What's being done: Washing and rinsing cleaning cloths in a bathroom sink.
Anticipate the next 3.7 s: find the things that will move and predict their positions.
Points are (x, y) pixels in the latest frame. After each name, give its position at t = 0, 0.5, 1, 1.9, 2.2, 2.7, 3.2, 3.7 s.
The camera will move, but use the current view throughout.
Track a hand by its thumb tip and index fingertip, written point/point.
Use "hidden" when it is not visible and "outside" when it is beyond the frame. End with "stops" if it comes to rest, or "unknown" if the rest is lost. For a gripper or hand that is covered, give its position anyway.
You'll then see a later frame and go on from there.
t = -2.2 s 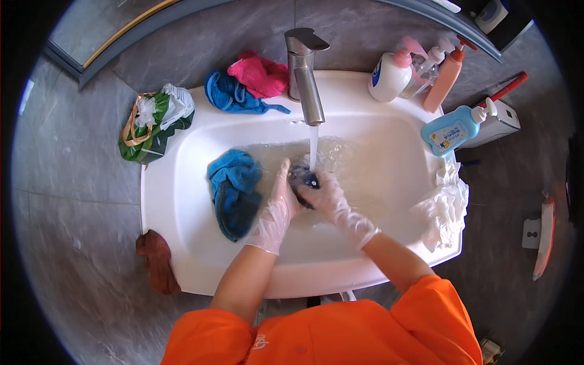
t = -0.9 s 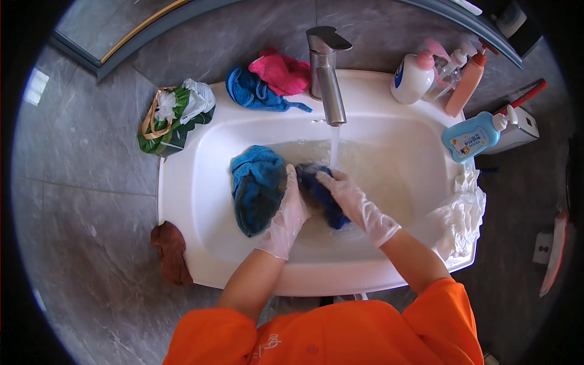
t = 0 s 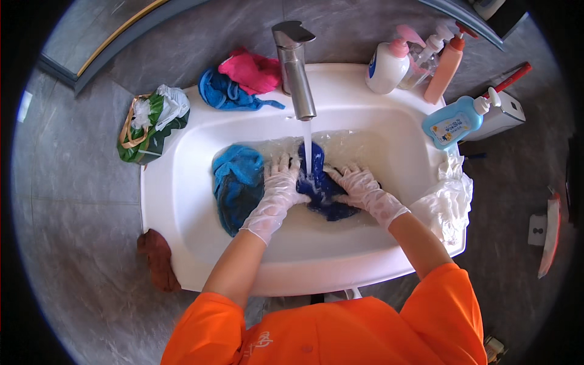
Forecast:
dark blue cloth: (321, 187) (326, 185) (272, 191) (310, 176) (296, 156) (268, 159) (366, 120) (346, 149)
left hand: (305, 199)/(291, 153) (295, 205)/(296, 170) (293, 182)/(291, 173) (291, 159)/(295, 149) (287, 143)/(296, 128) (263, 152)/(281, 146) (299, 165)/(290, 153) (293, 163)/(291, 154)
right hand: (337, 198)/(330, 163) (351, 195)/(364, 147) (259, 213)/(271, 200) (323, 187)/(315, 168) (299, 140)/(283, 143) (261, 163)/(280, 133) (374, 85)/(369, 93) (351, 115)/(349, 120)

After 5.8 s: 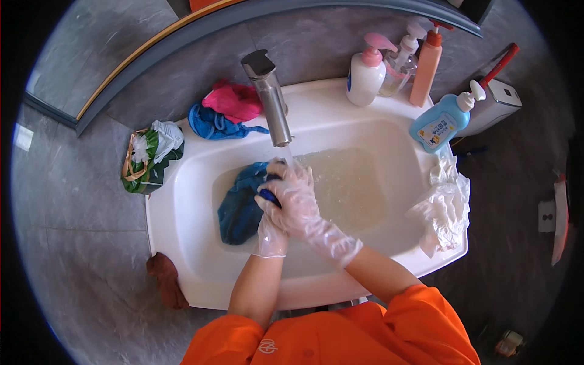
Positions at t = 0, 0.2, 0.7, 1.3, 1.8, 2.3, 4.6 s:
dark blue cloth: (270, 194) (297, 188) (322, 165) (278, 170) (271, 178) (293, 177) (260, 158)
left hand: (279, 164)/(288, 156) (286, 160)/(303, 156) (294, 167)/(300, 158) (250, 159)/(249, 152) (230, 160)/(253, 151) (283, 161)/(294, 158) (254, 150)/(244, 152)
right hand: (270, 186)/(276, 173) (280, 161)/(281, 156) (329, 118)/(330, 128) (314, 145)/(331, 145) (295, 147)/(267, 158) (289, 141)/(303, 139) (253, 178)/(246, 178)

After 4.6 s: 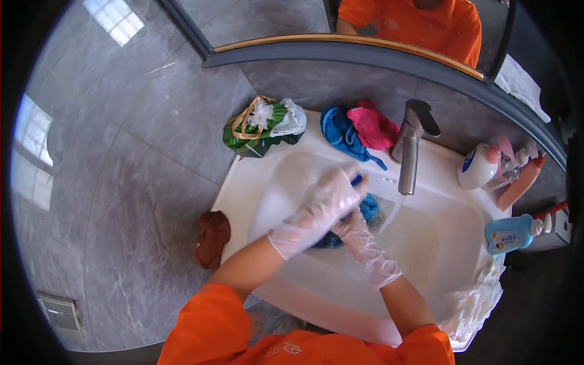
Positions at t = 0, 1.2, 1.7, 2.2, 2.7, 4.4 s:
dark blue cloth: (357, 181) (324, 106) stops
teal cloth: (358, 214) (389, 246) (382, 234) (382, 248) (389, 252) (385, 246)
left hand: (367, 176)/(355, 172) (366, 237)/(364, 226) (359, 255)/(363, 212) (369, 263)/(377, 252) (373, 272)/(370, 228) (377, 265)/(378, 245)
right hand: (344, 196)/(335, 191) (412, 236)/(425, 230) (401, 238)/(422, 210) (368, 237)/(375, 236) (408, 240)/(419, 215) (373, 231)/(379, 227)

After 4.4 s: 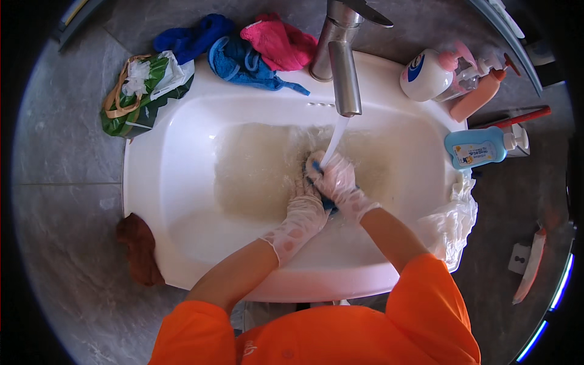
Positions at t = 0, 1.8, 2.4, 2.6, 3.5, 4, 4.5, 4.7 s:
teal cloth: (321, 185) (311, 185) (304, 187) (322, 187) (307, 195) (315, 183) (309, 177) (284, 180)
left hand: (319, 205)/(310, 182) (296, 209)/(295, 190) (301, 214)/(297, 180) (308, 212)/(301, 182) (282, 176)/(293, 149) (303, 161)/(299, 148) (291, 213)/(286, 165) (276, 185)/(275, 170)
right hand: (299, 171)/(305, 164) (317, 148)/(323, 146) (300, 182)/(308, 169) (302, 170)/(310, 160) (325, 206)/(328, 184) (335, 204)/(341, 165) (311, 200)/(322, 161) (289, 162)/(288, 153)

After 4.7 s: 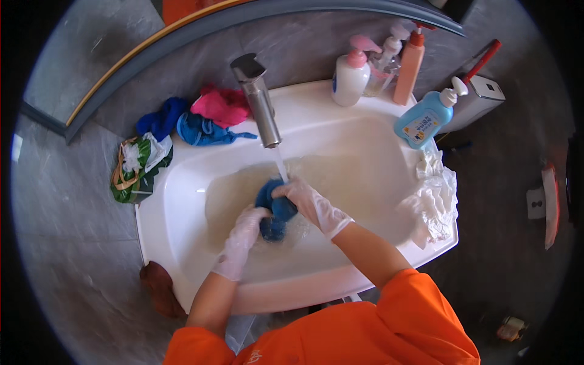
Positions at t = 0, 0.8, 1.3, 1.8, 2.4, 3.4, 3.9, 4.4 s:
teal cloth: (276, 208) (254, 186) (309, 166) (295, 227) (201, 222) (354, 159) (312, 248) (234, 211)
left hand: (269, 214)/(268, 202) (264, 160)/(277, 159) (288, 160)/(283, 154) (214, 191)/(213, 186) (171, 201)/(175, 193) (301, 185)/(300, 187) (238, 180)/(235, 173) (223, 209)/(215, 191)
right hand: (273, 192)/(273, 185) (255, 192)/(259, 178) (326, 169)/(324, 146) (323, 248)/(312, 240) (194, 243)/(195, 233) (373, 151)/(372, 149) (314, 246)/(327, 245) (238, 221)/(242, 205)

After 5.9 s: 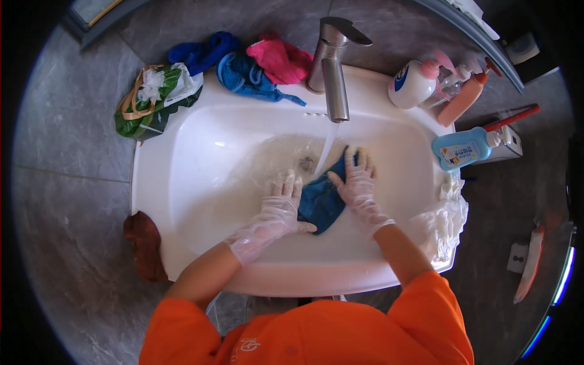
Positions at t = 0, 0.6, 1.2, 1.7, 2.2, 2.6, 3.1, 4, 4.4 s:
teal cloth: (324, 196) (310, 199) (327, 190) (335, 191) (318, 188) (332, 184) (359, 184) (332, 184) (322, 182)
left hand: (315, 228)/(297, 186) (321, 218)/(306, 192) (305, 208)/(296, 192) (322, 215)/(313, 184) (311, 225)/(304, 204) (311, 174)/(307, 153) (331, 194)/(320, 178) (320, 216)/(299, 181) (319, 206)/(305, 182)
right hand: (343, 163)/(356, 147) (299, 206)/(304, 195) (330, 169)/(338, 161) (322, 177)/(328, 157) (306, 185)/(305, 173) (344, 189)/(355, 181) (391, 159)/(404, 158) (342, 159)/(358, 145) (301, 182)/(306, 170)

